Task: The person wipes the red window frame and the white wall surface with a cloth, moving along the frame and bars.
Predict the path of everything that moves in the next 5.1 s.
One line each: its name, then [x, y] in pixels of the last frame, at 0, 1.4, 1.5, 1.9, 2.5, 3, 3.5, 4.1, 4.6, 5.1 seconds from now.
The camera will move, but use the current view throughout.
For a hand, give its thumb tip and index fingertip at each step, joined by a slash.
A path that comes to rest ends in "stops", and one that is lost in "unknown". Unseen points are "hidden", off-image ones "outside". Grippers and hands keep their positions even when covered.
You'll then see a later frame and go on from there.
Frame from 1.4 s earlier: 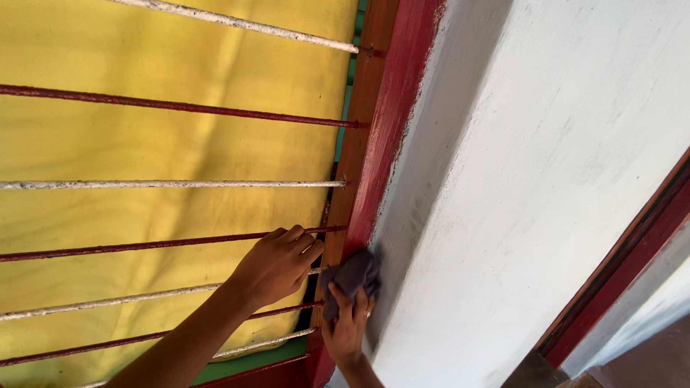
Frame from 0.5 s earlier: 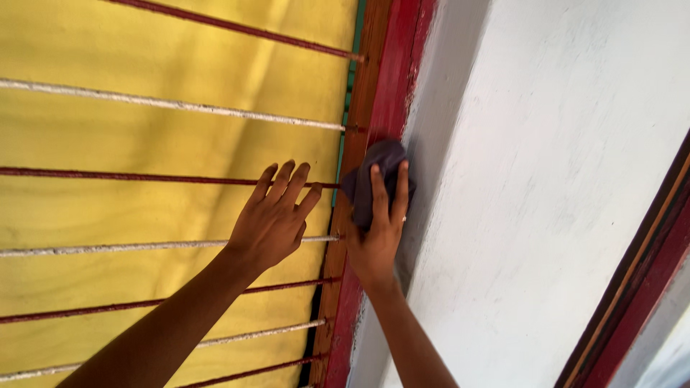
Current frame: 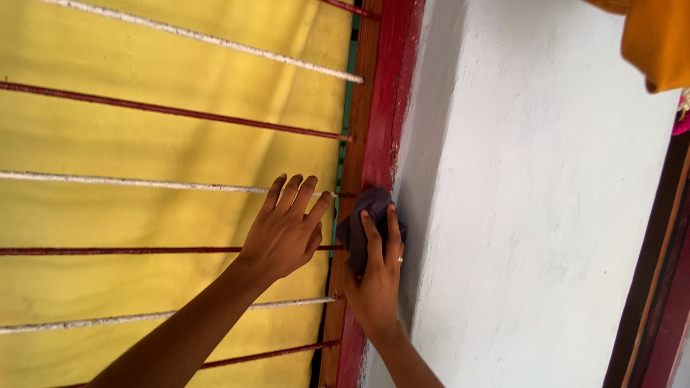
dark purple cloth: [372, 226] [370, 85] [375, 69] [373, 62] outside [366, 17] [366, 66] [365, 131] [363, 168] [351, 217]
left hand: [317, 225]/[325, 191] [333, 155]/[319, 85] [344, 133]/[325, 99] [326, 80]/[326, 35] [303, 71]/[289, 55] [297, 88]/[297, 45] [310, 118]/[308, 76] [319, 172]/[316, 129] [314, 186]/[318, 139] [315, 198]/[317, 155]
right hand: [354, 263]/[364, 212] [350, 118]/[358, 76] [356, 94]/[366, 53] [356, 93]/[362, 50] outside [344, 40]/outside [344, 97]/[347, 51] [340, 161]/[345, 120] [334, 193]/[341, 160] [326, 239]/[331, 211]

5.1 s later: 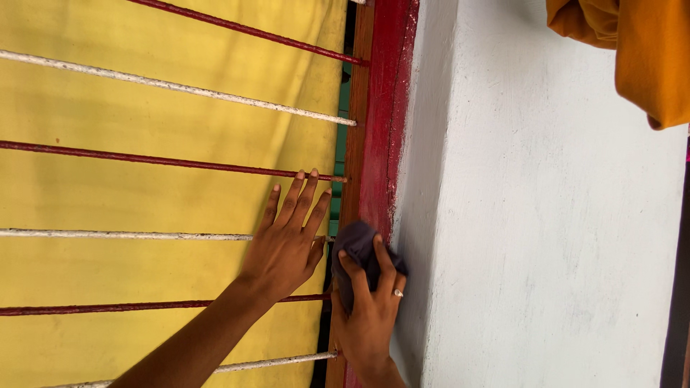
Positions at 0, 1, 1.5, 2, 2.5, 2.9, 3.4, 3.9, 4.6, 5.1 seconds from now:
dark purple cloth: [365, 261] [367, 195] [362, 269] [366, 350] outside [388, 362] [379, 372] outside outside outside
left hand: [323, 239]/[324, 191] [315, 255]/[318, 213] [309, 303]/[310, 261] [316, 355]/[308, 311] outside/[325, 367] outside/[319, 387] outside/[314, 371] outside outside outside
right hand: [337, 287]/[342, 255] [334, 225]/[337, 179] [324, 301]/[333, 256] [333, 381]/[340, 341] outside outside/[372, 344] outside/[360, 362] outside outside outside

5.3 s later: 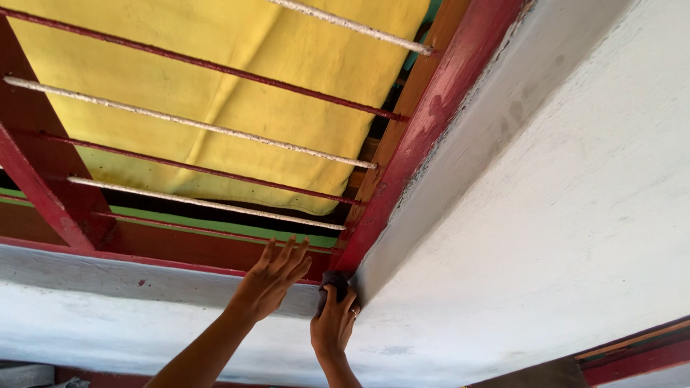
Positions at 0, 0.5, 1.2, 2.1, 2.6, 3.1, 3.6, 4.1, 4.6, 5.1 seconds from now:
dark purple cloth: [335, 290] [331, 301] [282, 305] [279, 289] [174, 281] [200, 281] [188, 290] [164, 284] [54, 281] [4, 283]
left hand: [284, 283]/[308, 257] [253, 304]/[271, 282] [200, 322]/[211, 289] [132, 339]/[144, 299] [114, 343]/[121, 304] [109, 336]/[112, 298] [94, 336]/[95, 299] [84, 332]/[83, 297] [30, 324]/[22, 298] outside
right hand: [324, 317]/[328, 287] [317, 311]/[327, 291] [284, 306]/[292, 283] [280, 292]/[288, 273] [183, 293]/[171, 266] [183, 308]/[191, 274] [176, 308]/[190, 277] [158, 302]/[172, 270] [64, 295]/[54, 266] [22, 296]/outside

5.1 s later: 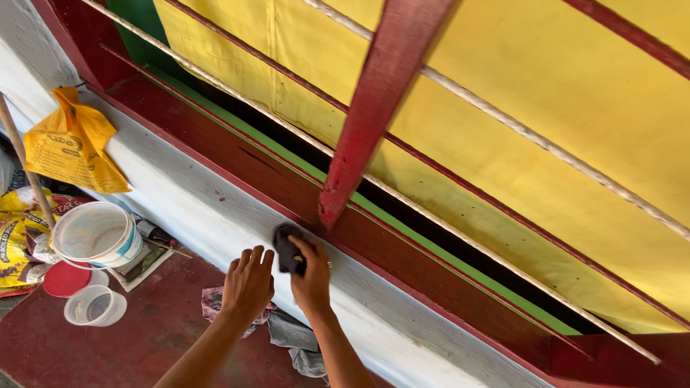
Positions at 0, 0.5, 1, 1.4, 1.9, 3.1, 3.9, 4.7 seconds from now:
dark purple cloth: [291, 249] [276, 227] [231, 214] [198, 209] [200, 197] [328, 267] [442, 344] [459, 371]
left hand: [267, 275]/[266, 260] [236, 274]/[236, 262] [217, 272]/[215, 259] [202, 273]/[200, 262] [190, 270]/[185, 258] [278, 293]/[279, 281] [344, 322]/[351, 307] [384, 345]/[390, 335]
right hand: [297, 265]/[289, 232] [275, 258]/[271, 227] [239, 232]/[231, 213] [209, 221]/[199, 200] [205, 212]/[180, 190] [343, 287]/[312, 269] [476, 344]/[464, 324] outside/[463, 374]

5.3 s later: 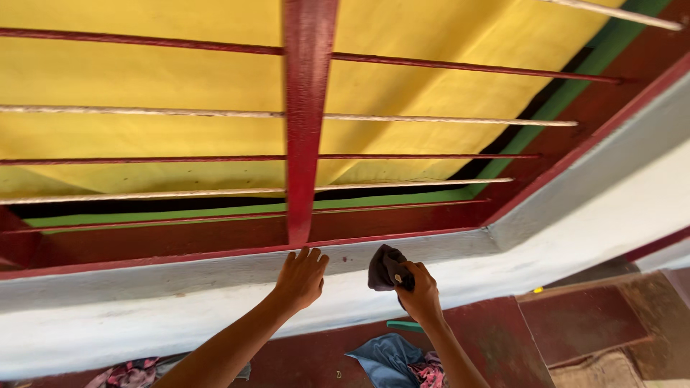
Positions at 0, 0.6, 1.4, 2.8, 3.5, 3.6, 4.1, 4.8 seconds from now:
dark purple cloth: [388, 271] [413, 257] [449, 252] outside outside outside outside outside
left hand: [318, 277]/[320, 261] [386, 244]/[386, 224] [410, 236]/[406, 228] [665, 131]/[616, 103] [650, 93]/[580, 99] [651, 91]/[589, 99] [620, 93]/[568, 109] [658, 24]/[571, 63]
right hand: [396, 282]/[399, 265] [417, 270]/[416, 244] [459, 259]/[442, 226] outside outside outside [688, 146]/outside outside

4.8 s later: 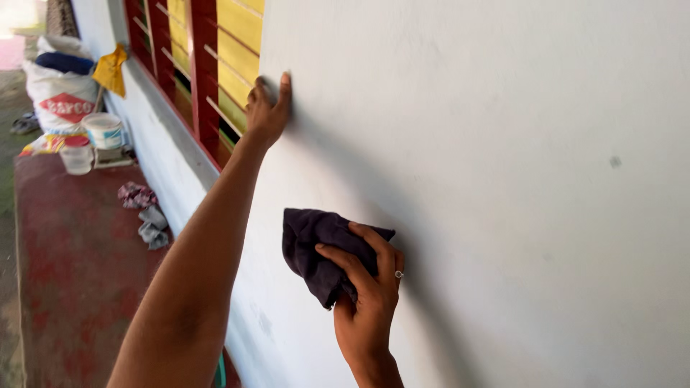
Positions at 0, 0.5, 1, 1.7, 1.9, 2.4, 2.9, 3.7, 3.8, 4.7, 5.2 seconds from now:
dark purple cloth: [329, 252] [342, 301] outside outside outside outside hidden hidden hidden hidden hidden
left hand: [290, 78]/[260, 77] [322, 170]/[293, 151] [366, 227]/[322, 187] outside outside outside outside outside outside unknown
right hand: [345, 282]/[320, 246] [353, 332]/[331, 299] outside outside outside outside unknown

